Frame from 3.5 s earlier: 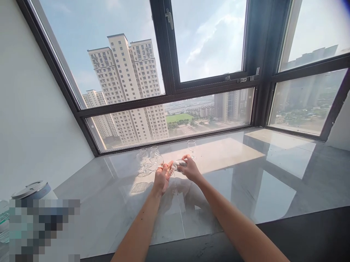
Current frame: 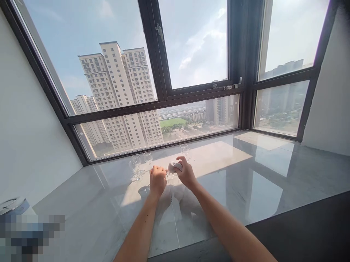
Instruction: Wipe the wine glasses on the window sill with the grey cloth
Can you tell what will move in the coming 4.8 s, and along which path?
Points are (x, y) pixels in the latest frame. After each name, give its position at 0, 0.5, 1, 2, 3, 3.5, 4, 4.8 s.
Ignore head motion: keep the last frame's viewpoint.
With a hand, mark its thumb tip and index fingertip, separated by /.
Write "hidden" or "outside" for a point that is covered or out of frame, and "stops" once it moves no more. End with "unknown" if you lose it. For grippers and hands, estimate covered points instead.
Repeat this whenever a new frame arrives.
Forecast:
grey cloth: (175, 167) (180, 165) (177, 166) (175, 179) (213, 158) (212, 158) (185, 179) (165, 176)
clear wine glass: (172, 172) (170, 171) (172, 170) (170, 173) (190, 169) (192, 170) hidden hidden
clear wine glass: (136, 167) (136, 167) (136, 167) (136, 167) (136, 167) (136, 167) (136, 169) (163, 177)
left hand: (164, 172)/(168, 175) (161, 173)/(166, 172) (166, 173)/(168, 174) (162, 164)/(163, 165) (195, 170)/(194, 169) (150, 172)/(149, 166) (140, 176)/(134, 171) (158, 177)/(159, 182)
right hand: (177, 168)/(177, 161) (179, 166)/(182, 160) (177, 164)/(181, 159) (174, 178)/(175, 170) (214, 158)/(218, 155) (212, 159)/(217, 156) (185, 181)/(184, 176) (167, 176)/(165, 172)

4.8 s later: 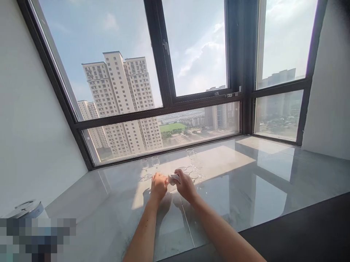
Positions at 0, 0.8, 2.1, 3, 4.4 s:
grey cloth: (174, 179) (187, 172) (179, 179) (177, 179) (216, 164)
clear wine glass: (172, 180) (178, 174) (177, 177) (172, 178) (179, 159)
left hand: (166, 180)/(168, 185) (171, 178)/(172, 183) (168, 181)/(170, 185) (165, 171)/(171, 172) (185, 166)/(180, 163)
right hand: (176, 179)/(174, 175) (186, 170)/(191, 169) (178, 178)/(182, 171) (177, 181)/(179, 175) (217, 165)/(218, 160)

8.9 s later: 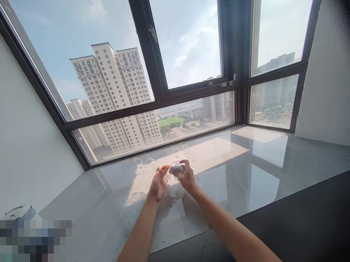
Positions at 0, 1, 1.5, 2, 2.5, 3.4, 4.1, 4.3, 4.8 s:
grey cloth: (176, 169) (173, 173) (194, 159) (208, 156) (209, 157) (207, 158) (169, 170) (173, 170) (180, 164)
clear wine glass: (169, 170) (164, 166) (162, 166) (173, 165) (177, 163) stops
clear wine glass: (139, 164) (139, 164) (139, 164) (139, 164) (139, 164) hidden (166, 173) (170, 175) (167, 169)
left hand: (161, 169)/(166, 167) (164, 169)/(173, 177) (167, 173)/(166, 175) (179, 176)/(179, 175) (175, 169)/(176, 167) unknown
right hand: (176, 171)/(179, 164) (173, 173)/(176, 167) (195, 161)/(200, 156) (208, 157)/(210, 151) (209, 157)/(211, 151) (208, 158)/(210, 153) (174, 173)/(169, 167) (175, 172)/(171, 164) (180, 165)/(181, 158)

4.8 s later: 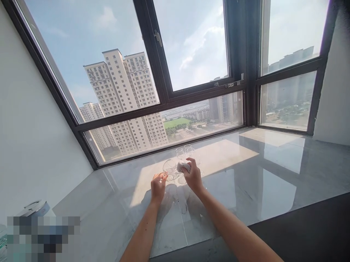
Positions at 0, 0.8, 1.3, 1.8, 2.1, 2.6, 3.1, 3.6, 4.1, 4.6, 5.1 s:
grey cloth: (184, 167) (183, 167) (181, 170) (178, 176) (182, 168) (176, 176) (206, 157) (215, 156) stops
clear wine glass: (171, 171) (176, 175) (173, 176) (174, 176) (173, 174) (170, 176) (161, 173) (176, 174) (182, 170) (185, 170) (185, 170)
left hand: (165, 176)/(168, 176) (167, 179)/(171, 177) (164, 178)/(166, 179) (166, 179)/(170, 181) (168, 177)/(168, 181) (163, 172)/(166, 173) (171, 177)/(171, 181) (183, 185)/(183, 187) (192, 177)/(187, 177) (203, 195)/(198, 204) (201, 194)/(196, 202)
right hand: (184, 168)/(185, 160) (183, 168)/(185, 161) (181, 171)/(182, 166) (177, 177)/(180, 170) (181, 166)/(187, 162) (175, 176)/(178, 169) (206, 156)/(213, 153) (216, 156)/(217, 152) (216, 157)/(216, 152) (216, 159)/(217, 152) (216, 160)/(217, 152)

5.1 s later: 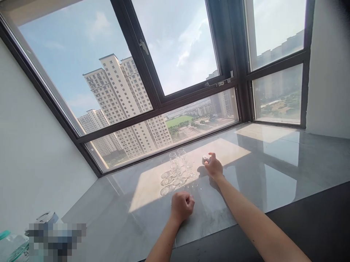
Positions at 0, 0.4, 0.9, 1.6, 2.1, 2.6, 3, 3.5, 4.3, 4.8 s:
grey cloth: (206, 159) (203, 157) (204, 153) (200, 154) stops
clear wine glass: (176, 167) (176, 167) (176, 167) (176, 167) (176, 167) (176, 167) (176, 167) (177, 166) (140, 173) (141, 171)
clear wine glass: (176, 178) (176, 178) (176, 178) (176, 173) (147, 177) (142, 172) (149, 172) stops
left hand: (192, 197)/(187, 206) (192, 194)/(186, 202) (175, 182)/(175, 188) (182, 181)/(182, 183) (153, 184)/(153, 187) (145, 178)/(144, 177) (163, 181)/(164, 182) (182, 173)/(182, 175) (144, 184)/(144, 185) (144, 182)/(144, 180)
right hand: (208, 162)/(209, 154) (206, 159)/(207, 153) (205, 155)/(206, 148) (203, 157)/(203, 150) stops

